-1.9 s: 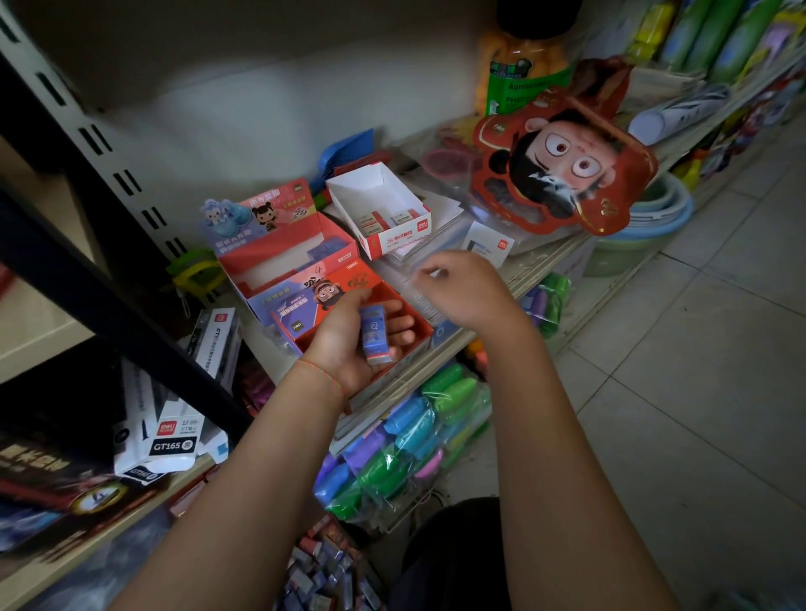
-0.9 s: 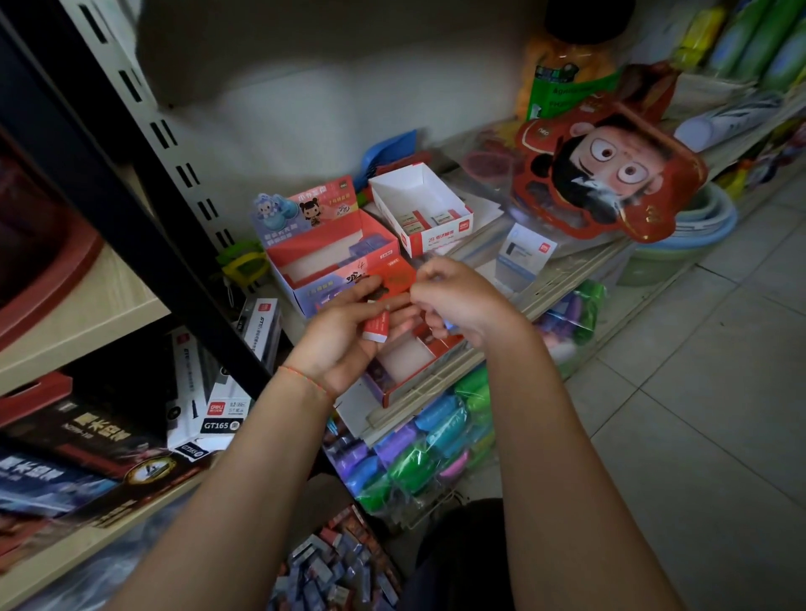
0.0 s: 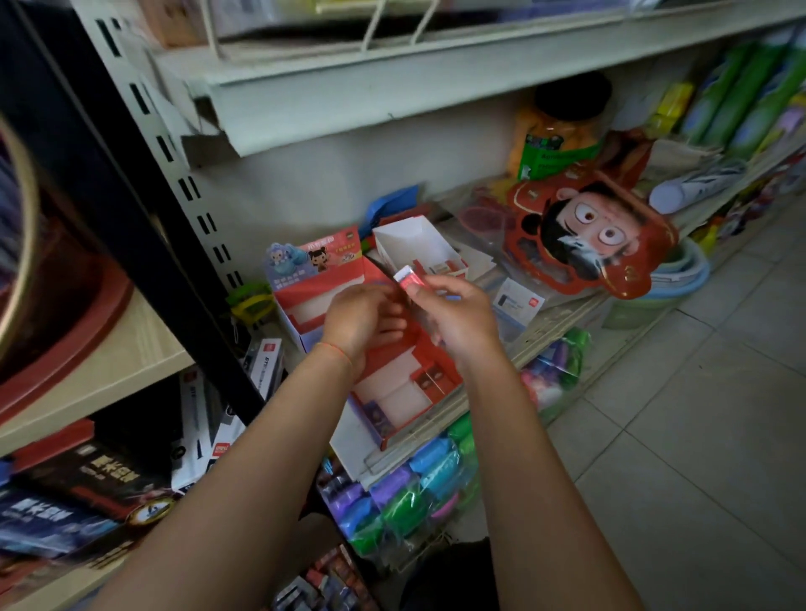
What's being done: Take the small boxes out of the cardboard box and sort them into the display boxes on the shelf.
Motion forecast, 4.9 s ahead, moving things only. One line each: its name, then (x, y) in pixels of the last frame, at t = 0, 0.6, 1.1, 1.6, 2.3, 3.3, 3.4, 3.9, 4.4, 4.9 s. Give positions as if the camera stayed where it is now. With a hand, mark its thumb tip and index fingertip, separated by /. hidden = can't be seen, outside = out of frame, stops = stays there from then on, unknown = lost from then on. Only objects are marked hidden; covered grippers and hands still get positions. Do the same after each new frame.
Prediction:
white open display box: (419, 249) (434, 261) (461, 278) (460, 277) (459, 267) (419, 240) stops
small blue eraser box: hidden hidden hidden hidden hidden (392, 271) (379, 268) (342, 292) (360, 274) (363, 283)
small red and white eraser box: (411, 281) (453, 265) (474, 278) (471, 284) (471, 282) hidden hidden hidden hidden hidden
left hand: (385, 293)/(398, 290) (423, 294)/(425, 299) (439, 310)/(429, 307) (429, 306)/(427, 306) (422, 310)/(433, 313) (388, 339)/(355, 302) (384, 343)/(354, 305) (368, 346)/(344, 325) (376, 328)/(358, 318) (377, 329)/(356, 324)
right hand: (411, 280)/(415, 282) (460, 255)/(455, 249) (485, 267)/(487, 265) (484, 274)/(485, 276) (452, 330)/(473, 314) (377, 268)/(379, 248) (365, 263)/(367, 248) (350, 276)/(342, 262) (362, 255)/(342, 262) (354, 268)/(339, 256)

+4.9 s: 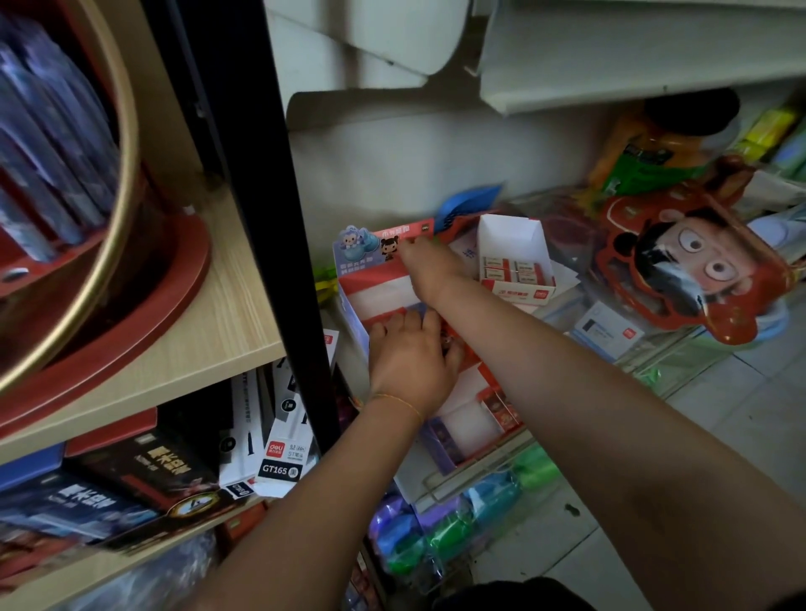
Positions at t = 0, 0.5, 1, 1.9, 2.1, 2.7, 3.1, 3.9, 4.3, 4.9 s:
left hand: (452, 339)/(424, 328) (452, 340)/(425, 321) (433, 382)/(411, 400) outside outside outside outside outside outside outside
right hand: (425, 266)/(408, 250) (429, 293)/(426, 276) (430, 303)/(424, 318) outside outside/(297, 592) outside/(285, 587) outside/(287, 585) outside/(290, 601) outside/(286, 604) outside/(265, 596)

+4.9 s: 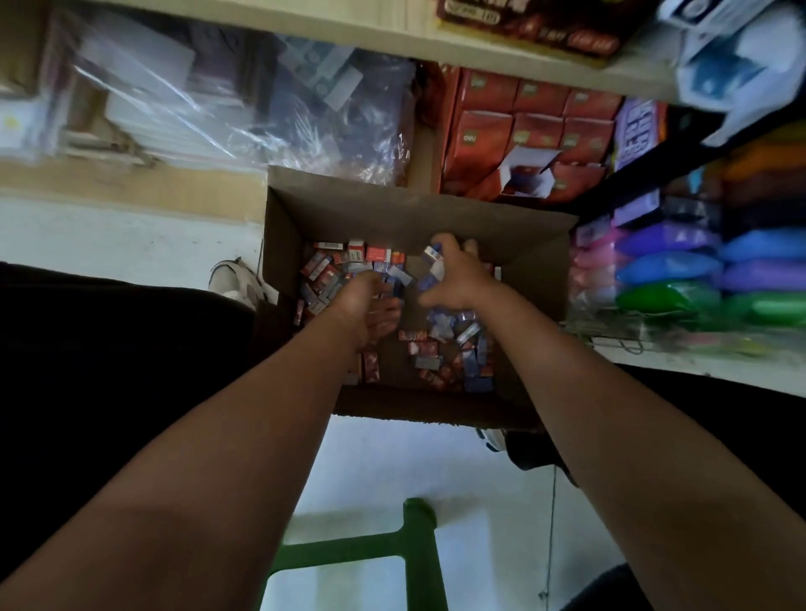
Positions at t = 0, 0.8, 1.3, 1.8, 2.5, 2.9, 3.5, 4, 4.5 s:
small blue eraser box: hidden (760, 180) outside outside outside outside outside outside outside
left hand: (383, 279)/(398, 291) outside outside unknown
right hand: (422, 300)/(431, 244) outside unknown

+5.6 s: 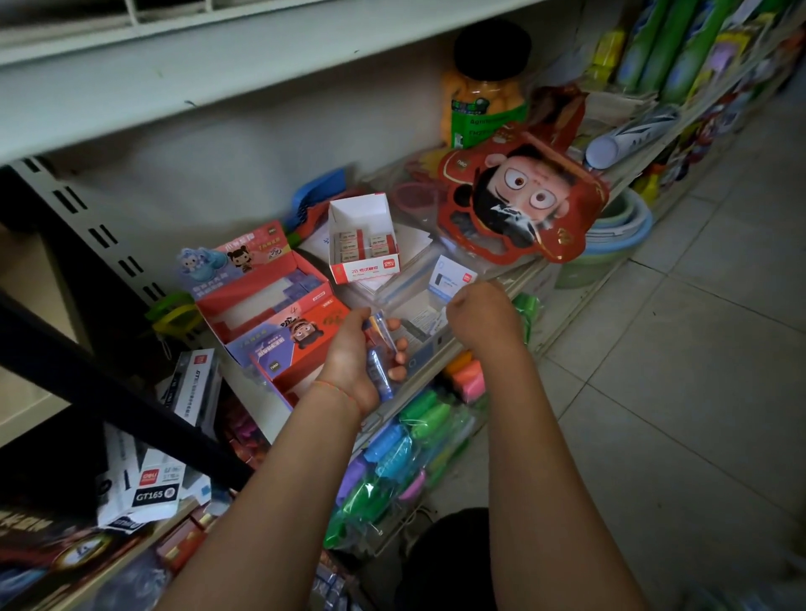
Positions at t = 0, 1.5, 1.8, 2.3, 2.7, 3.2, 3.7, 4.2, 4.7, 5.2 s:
small purple eraser box: (384, 331) (384, 332) (380, 328) (373, 332) (355, 316) (327, 412) (323, 414) (323, 414) (323, 414) hidden
small purple eraser box with yellow edge: (379, 335) (378, 334) (373, 330) (367, 336) (312, 351) (283, 373) (278, 371) (319, 369) (342, 390) (329, 398)
small red eraser box: hidden hidden (364, 337) (359, 342) (308, 361) (279, 384) (269, 387) (278, 385) (273, 388) (271, 391)
small blue eraser box: (379, 374) (379, 372) (365, 372) (354, 382) (304, 402) (283, 428) (274, 432) stops
left hand: (376, 312)/(400, 327) (374, 312)/(400, 328) (363, 305)/(398, 320) (366, 309)/(391, 334) (308, 332)/(332, 352) (279, 354)/(306, 365) (276, 361)/(306, 372) (280, 360)/(310, 376) (271, 363)/(305, 374) (268, 363)/(301, 376)
right hand: (456, 304)/(462, 299) (434, 319)/(449, 306) (404, 287)/(399, 304) (376, 318)/(371, 306) (368, 324)/(360, 308) (344, 410)/(330, 402) (324, 335)/(293, 338) (329, 371)/(323, 360) (348, 383)/(343, 368) (338, 382)/(314, 382)

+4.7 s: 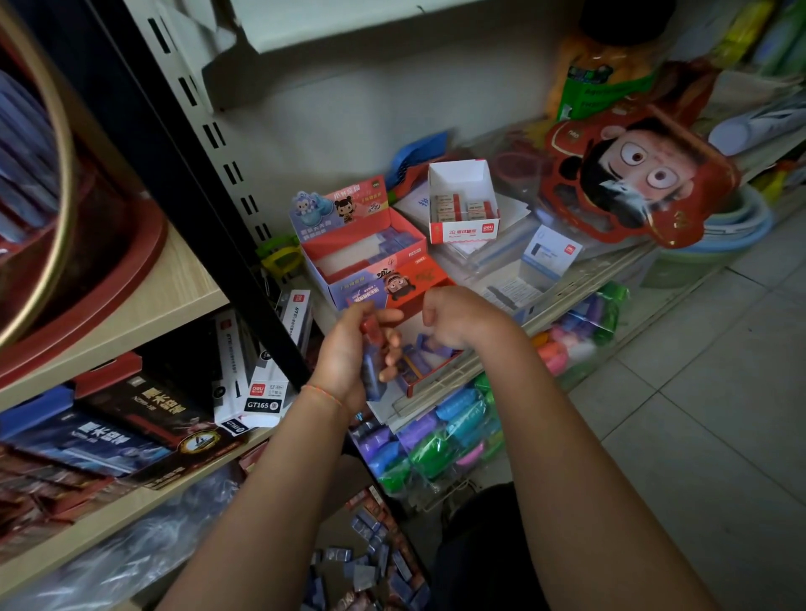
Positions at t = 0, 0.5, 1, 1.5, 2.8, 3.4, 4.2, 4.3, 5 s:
small purple eraser box with yellow edge: (431, 344) (419, 348) (417, 350) (415, 351) hidden hidden (423, 351) stops
small red eraser box: (373, 329) (371, 331) (369, 331) (371, 332) (407, 338) (417, 320) (464, 288) (465, 296) (420, 185)
small blue eraser box: (373, 372) (372, 372) (371, 372) (372, 372) (384, 365) (389, 358) (418, 308) (415, 306) (394, 203)
left hand: (374, 304)/(403, 320) (370, 304)/(400, 321) (370, 306)/(399, 323) (370, 307)/(399, 323) (384, 270)/(443, 317) (381, 271)/(443, 310) (411, 301)/(419, 298) (407, 293)/(410, 288) (394, 281)/(374, 266)
right hand: (435, 339)/(430, 324) (426, 336)/(402, 334) (403, 361)/(399, 354) (421, 335)/(410, 329) (393, 315)/(401, 321) (405, 308)/(423, 309) (453, 285)/(444, 276) (444, 279)/(426, 265) (398, 187)/(411, 177)

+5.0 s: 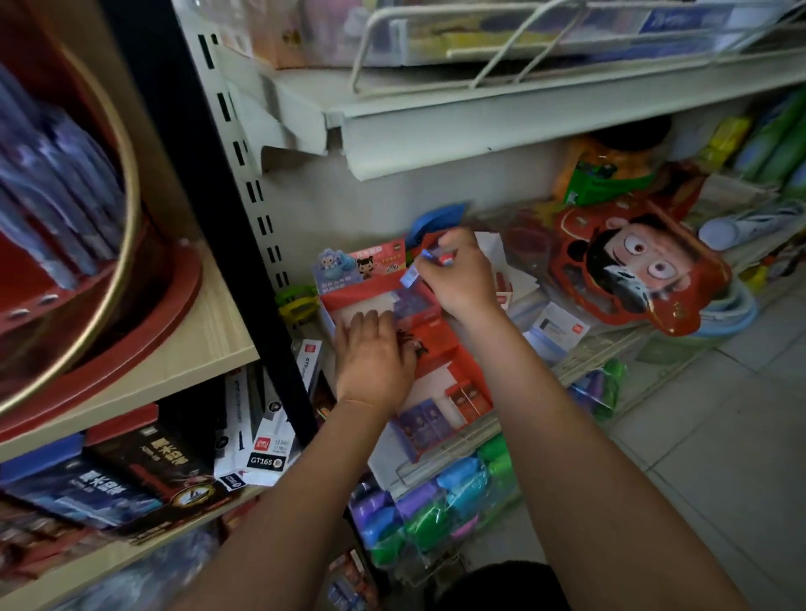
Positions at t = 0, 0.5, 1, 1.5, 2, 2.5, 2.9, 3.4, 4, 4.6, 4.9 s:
small red eraser box: (442, 256) (423, 267) (405, 278) (388, 289) (355, 297) (353, 311) (355, 306) (356, 299) (339, 301) hidden hidden
small blue eraser box: (416, 270) (387, 280) hidden hidden hidden hidden hidden hidden hidden hidden hidden
left hand: (408, 343)/(388, 325) (411, 330)/(390, 327) (410, 332)/(389, 331) (406, 352)/(372, 332) (393, 353)/(337, 320) (390, 354)/(334, 324) (391, 353)/(334, 323) (349, 332)/(333, 320) (343, 335)/(339, 326) (346, 334)/(344, 317) (348, 334)/(349, 318)
right hand: (422, 256)/(434, 247) (381, 278)/(385, 274) (381, 295)/(385, 289) (392, 290)/(375, 266) (359, 300)/(365, 281) (359, 305)/(351, 303) (349, 309)/(349, 311) (355, 292)/(373, 297) (344, 302)/(356, 308) (348, 305)/(343, 317) (357, 307)/(343, 318)

